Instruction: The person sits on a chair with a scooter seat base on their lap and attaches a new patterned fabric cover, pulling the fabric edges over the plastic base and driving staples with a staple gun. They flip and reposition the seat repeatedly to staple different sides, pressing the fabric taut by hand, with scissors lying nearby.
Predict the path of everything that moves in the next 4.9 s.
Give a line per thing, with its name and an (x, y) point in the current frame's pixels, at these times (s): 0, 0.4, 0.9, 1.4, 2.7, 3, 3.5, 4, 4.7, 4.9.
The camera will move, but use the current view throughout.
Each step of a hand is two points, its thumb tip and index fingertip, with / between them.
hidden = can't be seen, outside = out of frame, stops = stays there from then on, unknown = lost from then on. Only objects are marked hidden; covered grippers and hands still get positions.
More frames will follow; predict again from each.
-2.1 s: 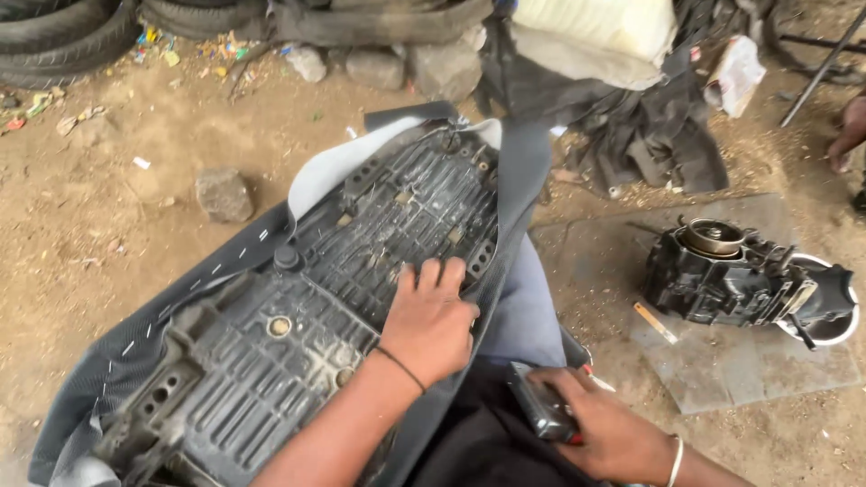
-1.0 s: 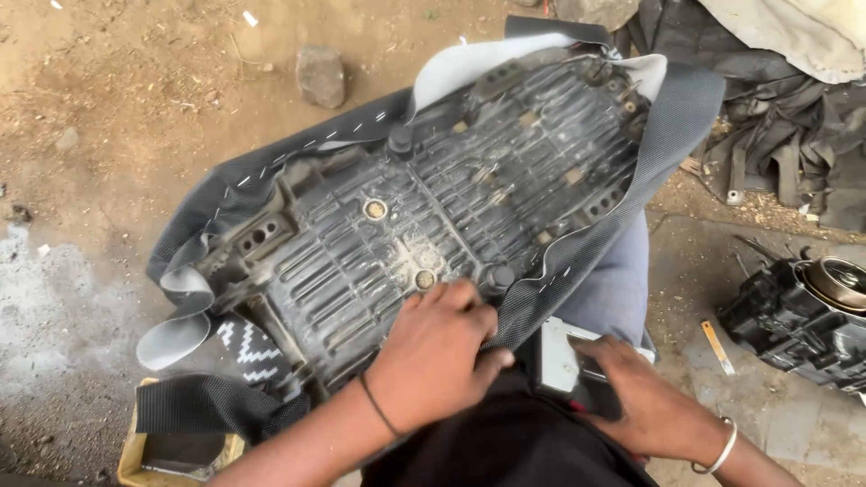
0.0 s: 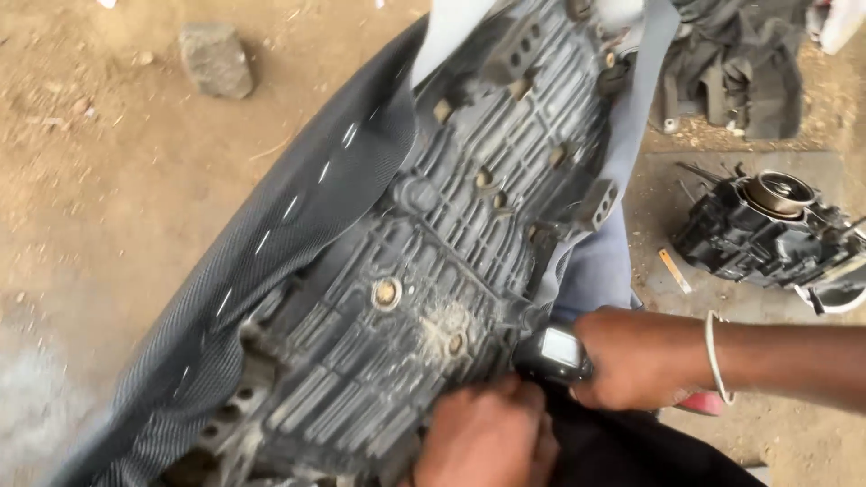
scooter seat with zigzag-patterned cover: (413, 257) (419, 256) (416, 269) (411, 263) (417, 266) (416, 276) (424, 264) (423, 252) (457, 255) (476, 258)
metal staple gun with red handle: (562, 356) (568, 378) (655, 386) (572, 343) (616, 333) (607, 336) (597, 329) (618, 411) (604, 382) (617, 388)
left hand: (540, 430)/(523, 414) (545, 452)/(531, 439) (565, 459)/(537, 450) (582, 434)/(541, 371) (567, 419)/(541, 347) (563, 424)/(554, 360) (545, 421)/(545, 400) (465, 447)/(492, 418) (421, 472)/(396, 449) (458, 465)/(440, 460)
right hand: (577, 394)/(591, 376) (558, 411)/(542, 372) (673, 451)/(660, 419) (585, 394)/(595, 371) (631, 370)/(620, 349) (588, 373)/(626, 361) (601, 387)/(601, 351) (639, 459)/(618, 380) (634, 423)/(597, 354) (645, 433)/(608, 360)

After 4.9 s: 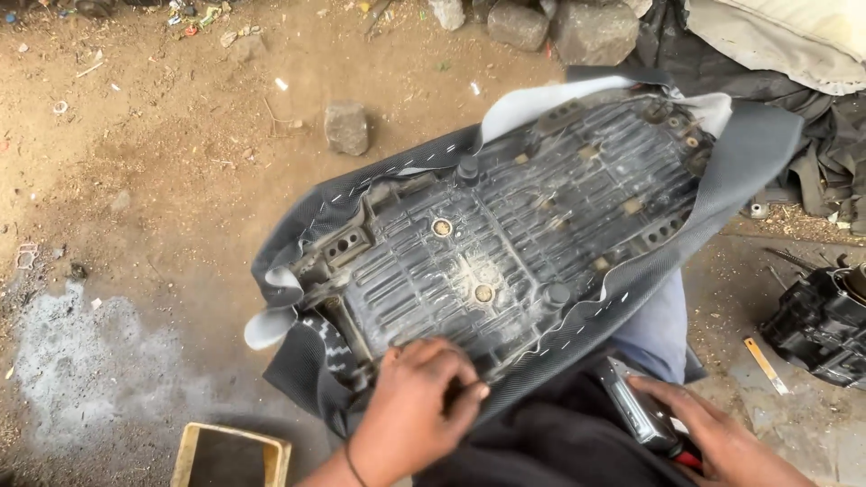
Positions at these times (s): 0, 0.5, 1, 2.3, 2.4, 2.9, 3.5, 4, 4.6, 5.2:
scooter seat with zigzag-patterned cover: (511, 241) (488, 252) (466, 256) (478, 246) (477, 247) (461, 256) (465, 236) (488, 234) (476, 252) (466, 244)
metal staple gun with red handle: (645, 413) (651, 411) (626, 384) (657, 399) (633, 384) (616, 405) (617, 369) (706, 417) (678, 393) (622, 382)
left hand: (483, 398)/(469, 391) (521, 408)/(528, 329) (548, 427)/(571, 366) (522, 348)/(527, 299) (528, 358)/(538, 308) (576, 435)/(591, 373) (575, 410)/(578, 310) (570, 357)/(581, 323) (603, 364)/(567, 320) (592, 354)/(585, 326)
right hand: (675, 465)/(636, 383) (673, 456)/(627, 371) (608, 400)/(572, 367) (652, 431)/(631, 363) (630, 414)/(604, 359) (596, 413)/(564, 375) (610, 397)/(596, 315) (691, 456)/(664, 375) (647, 436)/(620, 402) (587, 401)/(596, 377)

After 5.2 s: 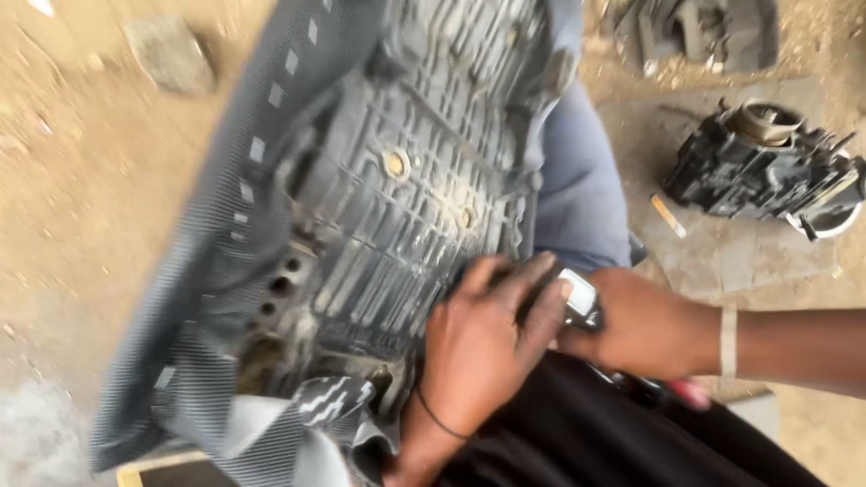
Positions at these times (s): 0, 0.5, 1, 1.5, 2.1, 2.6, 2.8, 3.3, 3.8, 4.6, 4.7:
scooter seat with zigzag-patterned cover: (386, 189) (457, 201) (437, 173) (429, 164) (399, 155) (377, 165) (365, 177) (426, 258) (413, 156) (352, 110) (335, 111)
metal staple gun with red handle: (579, 300) (644, 306) (584, 324) (546, 327) stops
left hand: (563, 296)/(547, 262) (569, 330)/(551, 313) (495, 395)/(508, 322) (218, 330)/(226, 288) (428, 300)/(420, 239) (419, 300)/(422, 253) (305, 317)/(275, 286) (166, 396)/(113, 312) (551, 58)/outside outside outside
right hand: (556, 339)/(559, 309) (666, 360)/(634, 289) (600, 380)/(595, 305) (615, 296)/(631, 206) (615, 275)/(638, 254) (599, 270)/(618, 249) (581, 279)/(625, 265) (674, 221)/(727, 182) (659, 10)/outside (511, 165)/(583, 102) (442, 203)/(488, 126)

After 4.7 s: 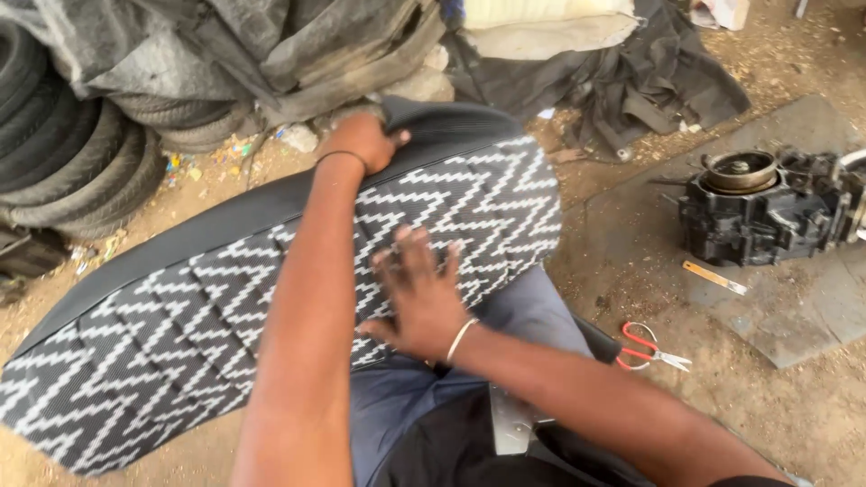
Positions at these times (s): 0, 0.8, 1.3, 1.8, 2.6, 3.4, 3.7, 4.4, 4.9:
scooter seat with zigzag-patterned cover: (284, 284) (303, 269) (282, 286) (278, 297) (303, 276) (268, 314) (302, 311) (329, 300) (282, 317)
left hand: (410, 138)/(382, 135) (298, 132)/(271, 141) (223, 175)/(213, 191) (194, 187)/(195, 201) (243, 144)/(233, 122) (252, 179)/(248, 193) (393, 203)/(360, 198) (512, 287)/(508, 254) (433, 365)/(468, 299)
right hand: (371, 318)/(393, 254) (497, 214)/(468, 213) (466, 168)/(416, 170) (424, 186)/(401, 186) (413, 196)/(402, 196) (417, 206)/(406, 208) (531, 160)/(514, 154) (560, 320)/(576, 295) (488, 354)/(476, 289)

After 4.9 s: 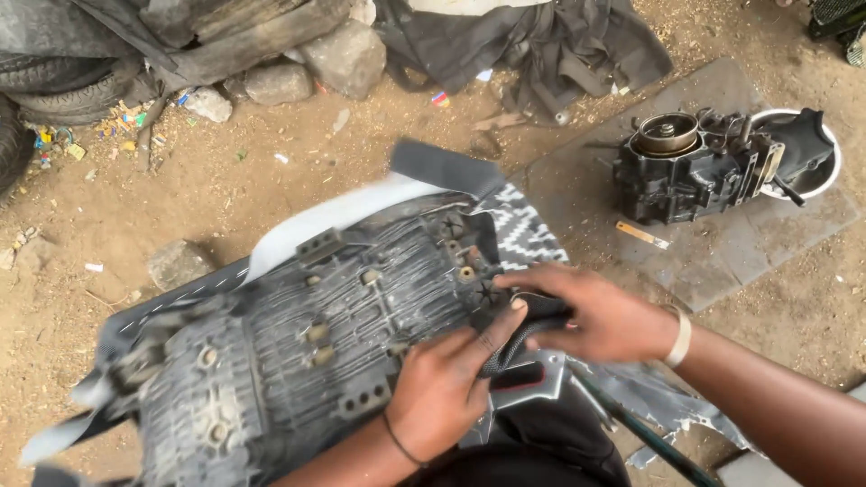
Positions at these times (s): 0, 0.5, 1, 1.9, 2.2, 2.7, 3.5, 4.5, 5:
scooter seat with zigzag-patterned cover: (291, 352) (259, 348) (268, 336) (267, 312) (269, 318) (266, 313) (296, 300) (291, 301) (296, 330)
metal staple gun with red handle: (521, 392) (521, 392) (521, 392) (521, 392) (488, 396) (556, 311) (527, 288) (503, 297) (512, 295)
left hand: (480, 375)/(519, 302) (465, 339)/(482, 299) (490, 347)/(476, 319) (477, 295)/(462, 278) (477, 284)/(462, 269) (479, 275)/(462, 259) (480, 277)/(473, 267) (471, 258)/(445, 253) (483, 261)/(464, 254)
right hand: (531, 351)/(506, 284) (499, 340)/(516, 318) (514, 333)/(524, 302) (504, 323)/(535, 278) (478, 452)/(474, 395) (572, 354)/(566, 337) (528, 315)/(548, 302) (517, 333)/(540, 327) (514, 329)/(550, 316)

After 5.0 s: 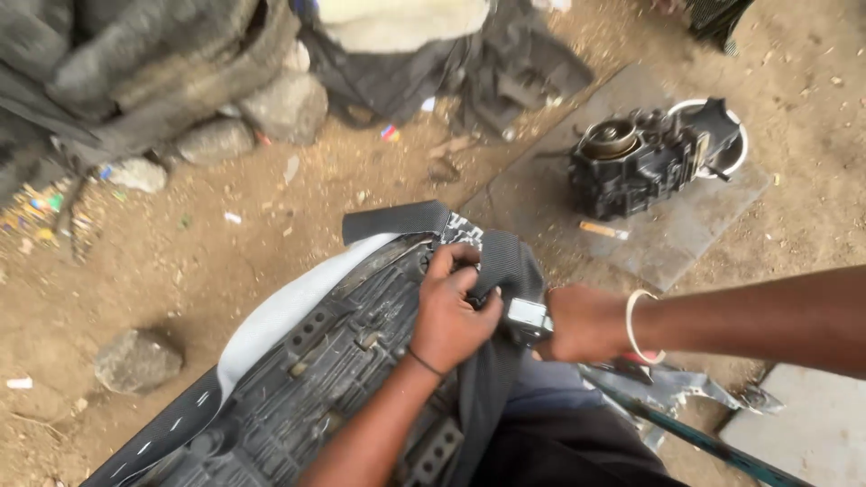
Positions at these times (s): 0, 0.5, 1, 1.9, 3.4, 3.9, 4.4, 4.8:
scooter seat with zigzag-patterned cover: (311, 413) (300, 422) (288, 410) (298, 434) (309, 427) (295, 462) (304, 438) (310, 437)
metal staple gun with red handle: (532, 321) (610, 428) (525, 321) (548, 325) (509, 315) (577, 370) (510, 341) (515, 341)
left hand: (497, 292)/(477, 288) (486, 380)/(452, 359) (451, 354)/(440, 354) (465, 349)/(453, 356) (479, 361)/(471, 351) (470, 354)/(464, 364) (473, 351)/(468, 349) (471, 343)/(466, 353)
right hand: (537, 354)/(567, 332) (629, 462)/(593, 395) (538, 352)/(554, 328) (558, 365)/(554, 317) (510, 343)/(528, 318) (595, 406)/(569, 351) (525, 368)/(536, 346) (519, 364)/(523, 342)

